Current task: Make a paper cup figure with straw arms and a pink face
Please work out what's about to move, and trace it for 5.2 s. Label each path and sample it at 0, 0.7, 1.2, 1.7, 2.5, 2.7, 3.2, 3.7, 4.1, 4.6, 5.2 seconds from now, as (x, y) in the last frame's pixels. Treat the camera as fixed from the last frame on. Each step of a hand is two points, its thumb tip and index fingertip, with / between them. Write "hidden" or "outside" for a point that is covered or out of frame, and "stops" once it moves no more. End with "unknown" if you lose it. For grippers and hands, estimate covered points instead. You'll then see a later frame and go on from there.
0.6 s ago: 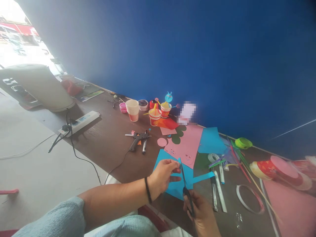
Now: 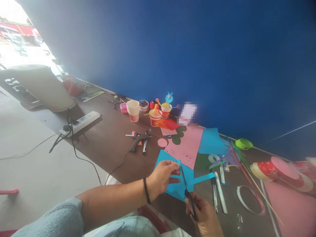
black scissors: (187, 190) (187, 192) (189, 192) (189, 193) (191, 196) (191, 196) (190, 196) (191, 197) (193, 200) stops
small blue paper piece: (179, 163) (179, 165) (178, 165) (178, 167) (178, 169) (178, 169) (179, 171) (180, 172) (178, 174) (179, 173) (179, 172)
left hand: (182, 166)/(178, 168) (180, 168)/(177, 169) (179, 169)/(176, 169) (179, 170)/(176, 171) (180, 168)/(177, 169) (180, 169)/(177, 169) (181, 171)/(178, 172) (181, 172)/(179, 173) stops

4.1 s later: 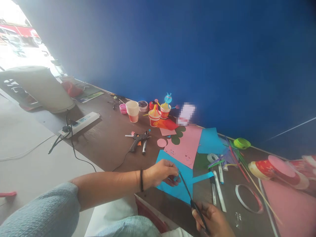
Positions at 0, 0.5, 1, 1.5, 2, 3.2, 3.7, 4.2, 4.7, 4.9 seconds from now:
right hand: (188, 207)/(195, 217) (190, 209)/(197, 217) (188, 208)/(199, 219) (188, 210)/(196, 219) (188, 210)/(196, 219) (187, 211)/(195, 218) (189, 214)/(196, 219) (189, 215)/(196, 220) (191, 212)/(196, 222) (194, 213)/(197, 223)

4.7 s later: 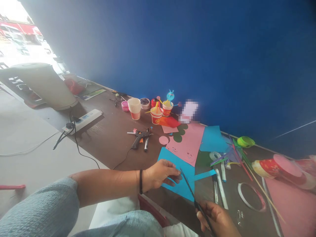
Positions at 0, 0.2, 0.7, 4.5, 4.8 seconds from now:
left hand: (183, 172)/(176, 174) (183, 174)/(177, 175) (183, 174)/(175, 175) (176, 168)/(172, 169) (176, 168)/(172, 170)

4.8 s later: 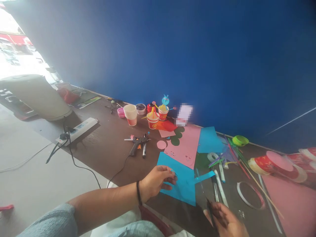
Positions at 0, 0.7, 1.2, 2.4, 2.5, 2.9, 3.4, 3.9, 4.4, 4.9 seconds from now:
black scissors: hidden (187, 195) (188, 203) (186, 197) (188, 198) (196, 204) (196, 207) (197, 207) (207, 208) (219, 207)
small blue paper piece: (175, 176) (175, 178) (179, 185) (174, 180) (173, 178) (172, 179) (173, 181) (174, 183) (172, 182) hidden
left hand: (175, 173)/(172, 175) (178, 180)/(175, 181) (180, 184)/(179, 184) (176, 180)/(172, 181) (175, 180)/(171, 181) (172, 181)/(170, 182) (172, 184)/(171, 185) (173, 188)/(172, 190) (171, 184)/(170, 186) (169, 173)/(166, 174)

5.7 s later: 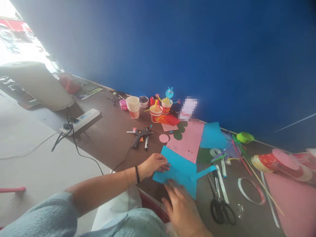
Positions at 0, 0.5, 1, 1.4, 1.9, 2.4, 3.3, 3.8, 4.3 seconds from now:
small blue paper piece: hidden (175, 177) (176, 168) (179, 167) (178, 167) (180, 167) (182, 162) (182, 152) (185, 157)
left hand: (171, 162)/(167, 163) (170, 164)/(167, 164) (177, 169)/(174, 169) (180, 168)/(177, 168) (177, 172)/(177, 170) (178, 167)/(179, 166) (179, 167)/(182, 163) (180, 152)/(183, 148) (181, 161)/(186, 158)
right hand: (167, 194)/(165, 182) (175, 182)/(173, 181) (178, 166)/(177, 168) (182, 166)/(180, 168) (179, 167)/(179, 168) (179, 169)/(180, 173) (184, 170)/(182, 174) (185, 177)/(183, 174) (189, 178)/(187, 171)

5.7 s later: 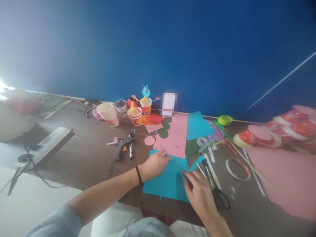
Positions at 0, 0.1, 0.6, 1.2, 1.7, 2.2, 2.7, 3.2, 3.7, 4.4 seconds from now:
white marker with blue tip: (211, 155) (211, 155) (211, 153) (221, 163) (217, 162) stops
long white marker: (213, 172) (213, 172) (213, 172) (213, 172) (213, 172) (211, 165) (210, 179) (196, 196) (260, 186) (187, 161)
left hand: (167, 161)/(170, 163) (166, 162)/(170, 164) (168, 159)/(170, 161) (168, 158)/(169, 161) (167, 157)/(169, 159) (168, 157)/(167, 161) (178, 188)/(179, 177) (179, 203)/(175, 205) (165, 192)/(163, 200) (171, 159)/(171, 157)
right hand: (185, 177)/(181, 172) (194, 174)/(191, 171) (212, 158)/(214, 159) (229, 180)/(230, 181) (224, 176)/(224, 176) (217, 172)/(219, 171) (208, 182)/(207, 181) (183, 197)/(179, 199) (185, 167)/(181, 169) (177, 157)/(178, 162)

